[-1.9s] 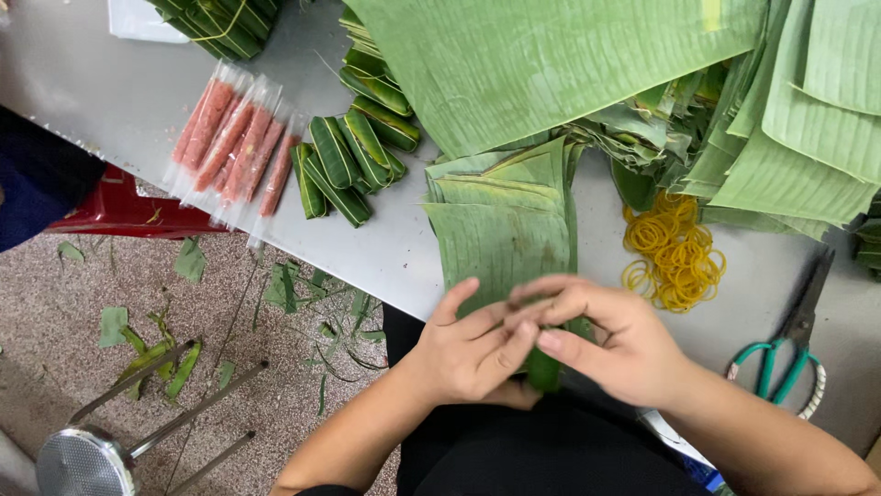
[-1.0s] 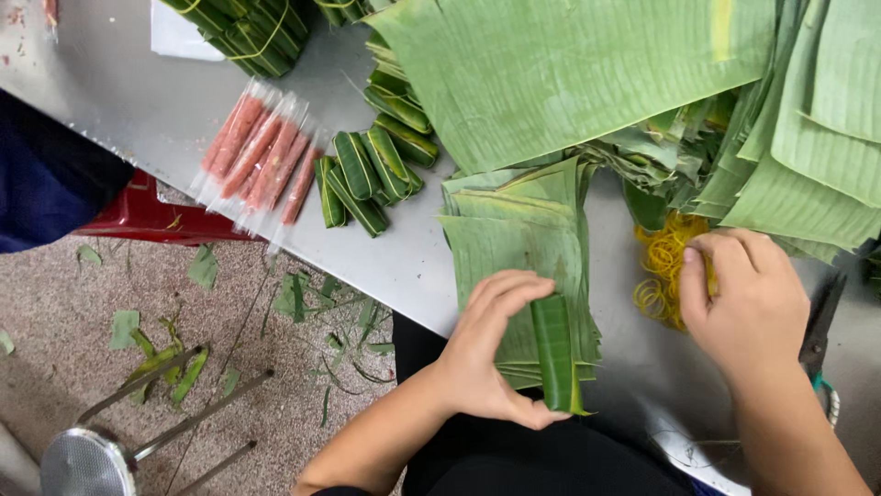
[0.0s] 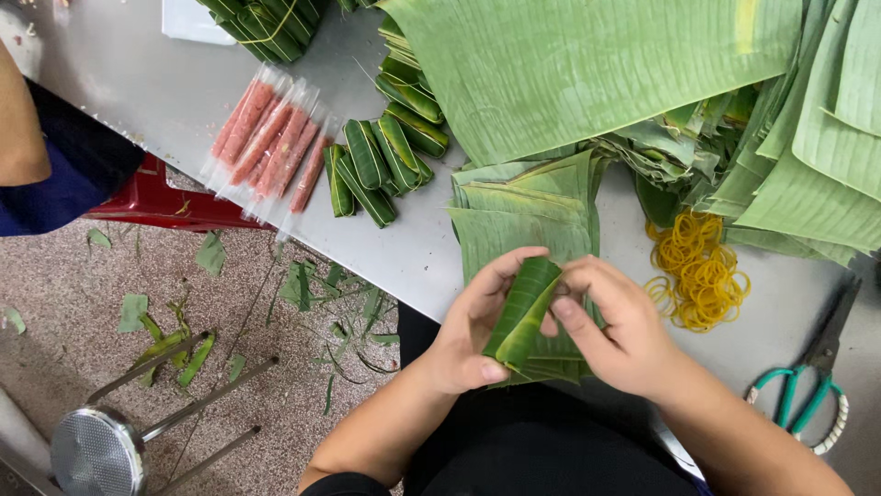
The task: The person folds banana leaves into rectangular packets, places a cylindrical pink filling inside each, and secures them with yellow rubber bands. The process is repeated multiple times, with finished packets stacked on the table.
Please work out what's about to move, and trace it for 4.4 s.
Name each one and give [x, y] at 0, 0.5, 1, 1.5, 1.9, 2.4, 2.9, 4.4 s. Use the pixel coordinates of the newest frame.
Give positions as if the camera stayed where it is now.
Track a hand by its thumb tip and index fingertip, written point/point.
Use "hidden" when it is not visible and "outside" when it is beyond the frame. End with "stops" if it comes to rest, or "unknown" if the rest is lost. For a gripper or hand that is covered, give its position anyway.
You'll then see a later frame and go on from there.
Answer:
folded banana leaf packet: [523, 313] [511, 277] [519, 287] [507, 308] [539, 289] [517, 335] [379, 165] [370, 170]
yellow rubber band: [545, 292] [526, 304] [518, 285] [519, 310] [544, 295] [513, 326] hidden hidden
large pale banana leaf: [589, 69] [589, 69] [589, 69] [589, 69] [589, 69] [589, 69] [597, 65] [495, 232]
left hand: [502, 376]/[536, 253] [534, 334]/[495, 220] [542, 344]/[522, 238] [554, 337]/[491, 258] [568, 341]/[523, 233] [498, 383]/[537, 270] [405, 211]/[363, 138] [474, 270]/[461, 239]
right hand: [567, 302]/[568, 298] [558, 365]/[557, 360] [549, 357]/[563, 341] [630, 299]/[578, 268] [579, 336]/[548, 296] [562, 280]/[538, 280] [568, 129]/[562, 146] [555, 296]/[551, 265]

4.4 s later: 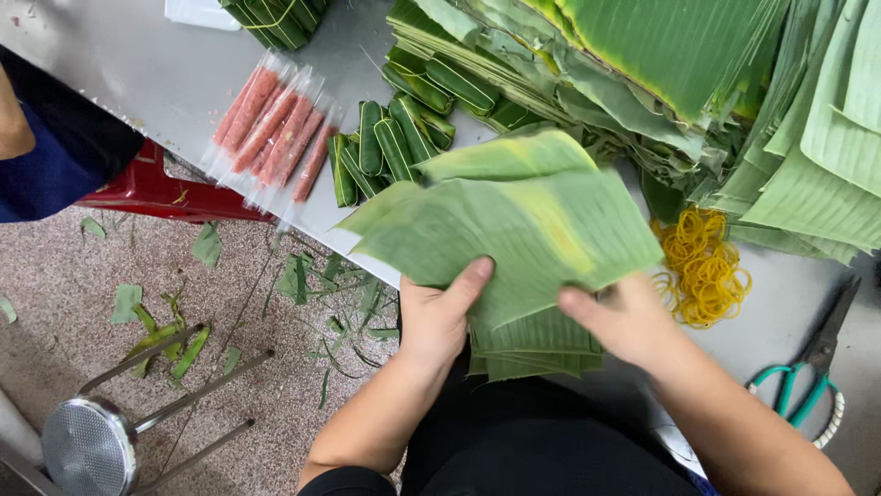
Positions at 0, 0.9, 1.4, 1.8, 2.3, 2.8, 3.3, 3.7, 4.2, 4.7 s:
large pale banana leaf: [509, 227] [496, 234] [573, 285] [527, 313] [541, 360] [538, 253] stops
pink filling in plastic wrap: [312, 164] [312, 164] [312, 164] [312, 164] [312, 164] [312, 164] [308, 160] [497, 302] [530, 291] [540, 282]
left hand: [483, 266]/[471, 235] [468, 270]/[446, 220] [542, 316]/[556, 297] [525, 299]/[541, 285] [553, 372]/[543, 355] [520, 364]/[543, 330] [318, 168]/[297, 146] [496, 303]/[501, 286] [495, 290]/[490, 292] [531, 306]/[528, 281]
right hand: [562, 295]/[558, 265] [541, 315]/[531, 310] [574, 274]/[568, 250] [537, 400]/[524, 331] [539, 363]/[550, 338] [537, 314]/[510, 284] [516, 323]/[504, 294] [538, 317]/[527, 289] [572, 298]/[583, 303] [556, 307]/[552, 280]

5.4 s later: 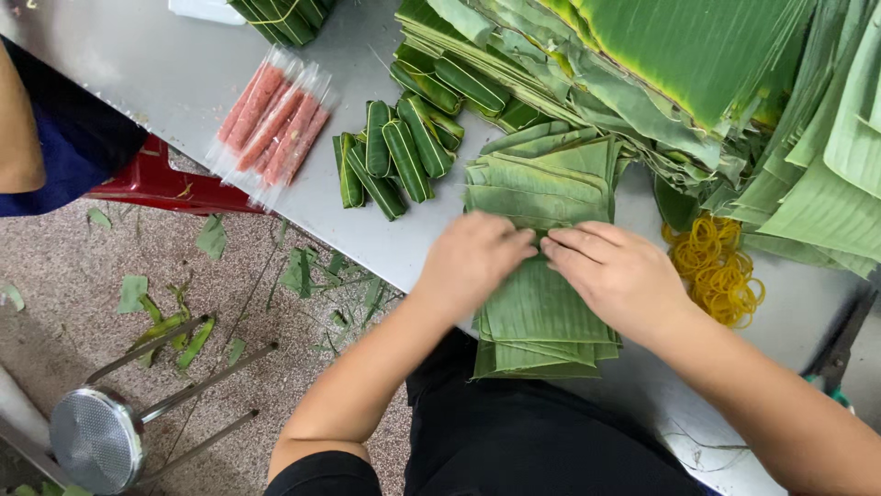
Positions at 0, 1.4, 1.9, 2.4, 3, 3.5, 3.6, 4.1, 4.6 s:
rectangular banana leaf wrapper: [542, 296] [538, 271] [539, 252] [531, 216] [527, 281] [546, 301] [551, 314] [538, 348] [551, 345]
left hand: [530, 270]/[531, 248] [521, 296]/[527, 272] [525, 263]/[528, 245] [525, 237]/[526, 196] [520, 292]/[533, 258] [532, 333]/[531, 239] [534, 372]/[536, 240] [539, 355]/[555, 276] [519, 341]/[560, 355]
right hand: [560, 265]/[550, 244] [553, 308]/[551, 272] [557, 278]/[552, 250] [556, 241]/[549, 208] [551, 297]/[543, 233] [549, 361]/[558, 269] [558, 360]/[569, 264] [534, 365]/[527, 316] [528, 355]/[531, 329]

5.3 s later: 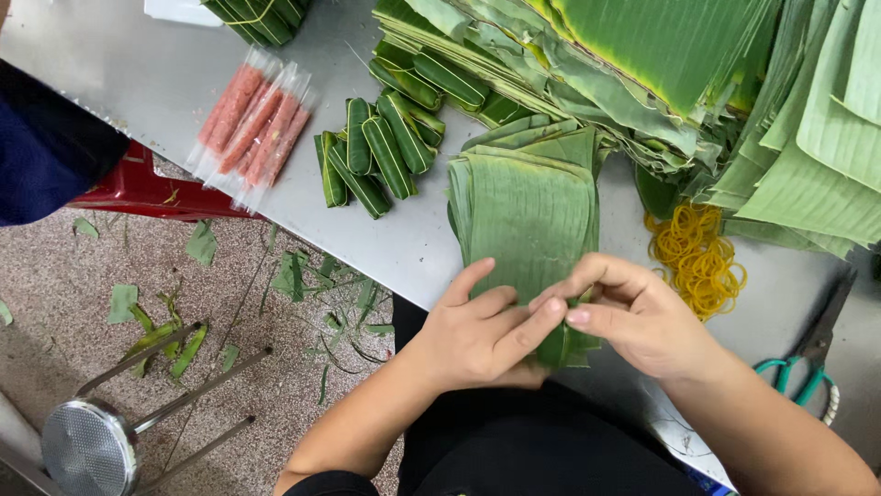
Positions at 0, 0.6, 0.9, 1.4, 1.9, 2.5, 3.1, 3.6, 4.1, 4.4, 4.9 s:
rectangular banana leaf wrapper: [562, 335] [564, 324] [570, 330] [553, 367] [527, 292] [519, 323] [535, 344] [388, 108] [423, 71] [434, 79] [434, 79]
yellow rubber band: hidden hidden hidden [593, 291] [518, 291] [519, 335] [550, 351] hidden hidden hidden hidden
large dark green banana leaf: [661, 41] [661, 41] [661, 41] [661, 41] [661, 41] [661, 41] [661, 41] [667, 16] outside [680, 30] [527, 100]
left hand: [549, 363]/[561, 293] [562, 377]/[540, 270] [563, 383]/[552, 266] [541, 417]/[549, 284] [516, 346]/[540, 248] [560, 356]/[496, 281] [523, 407]/[554, 275] [430, 178]/[401, 117] [430, 109]/[410, 63] [544, 166]/[531, 111] [533, 205]/[526, 177]
right hand: [577, 309]/[568, 296] [660, 245]/[678, 236] [698, 240]/[708, 239] [594, 316]/[581, 312] [536, 357]/[548, 344] [562, 318]/[534, 262] [575, 299]/[549, 292] [657, 112]/[685, 64] [727, 55]/[721, 48] outside/[776, 8] [559, 249]/[547, 229]

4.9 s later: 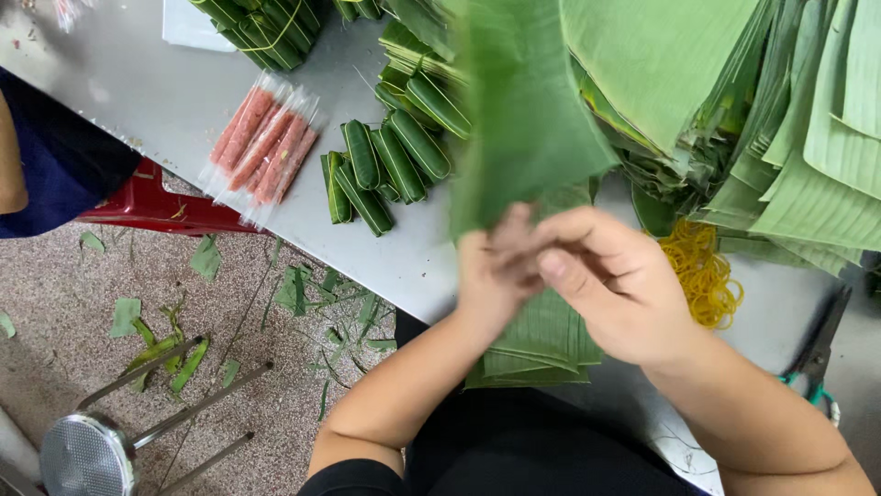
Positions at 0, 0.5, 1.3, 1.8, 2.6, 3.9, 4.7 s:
large dark green banana leaf: [523, 117] [435, 83] [517, 150] [515, 164] [531, 194] [451, 219] [513, 229]
left hand: [530, 217]/[523, 190] [439, 160]/[447, 157] [409, 239]/[405, 208] [356, 221]/[364, 197] [440, 239]/[435, 216] [416, 230]/[426, 209] [484, 282]/[446, 218]
right hand: [555, 259]/[543, 240] [594, 176]/[544, 223] [538, 244]/[521, 229] [560, 274]/[546, 282] [538, 263]/[529, 244] [637, 232]/[611, 267] [568, 296]/[567, 237]

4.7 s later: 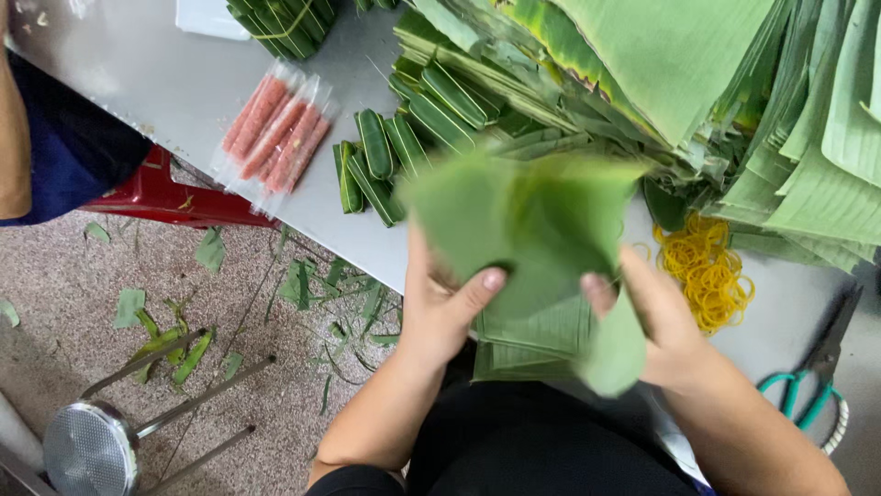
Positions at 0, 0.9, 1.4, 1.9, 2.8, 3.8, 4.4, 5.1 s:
large dark green banana leaf: [523, 227] [553, 231] [531, 289] stops
large light green banana leaf: [668, 52] [668, 52] [665, 39] [668, 33] [424, 136] [376, 178] [408, 183] [434, 223]
left hand: [493, 280]/[456, 215] [533, 273]/[493, 209] [495, 267]/[475, 211] [492, 256]/[502, 234] [452, 233]/[451, 205] [350, 201]/[350, 179] [384, 220]/[403, 202] [372, 217]/[392, 197]
right hand: [576, 295]/[576, 236] [501, 366]/[478, 295] [652, 125]/[670, 88] [658, 112]/[672, 87] [556, 262]/[516, 288] [678, 313]/[641, 322] [633, 310]/[610, 301] [651, 253]/[637, 300]

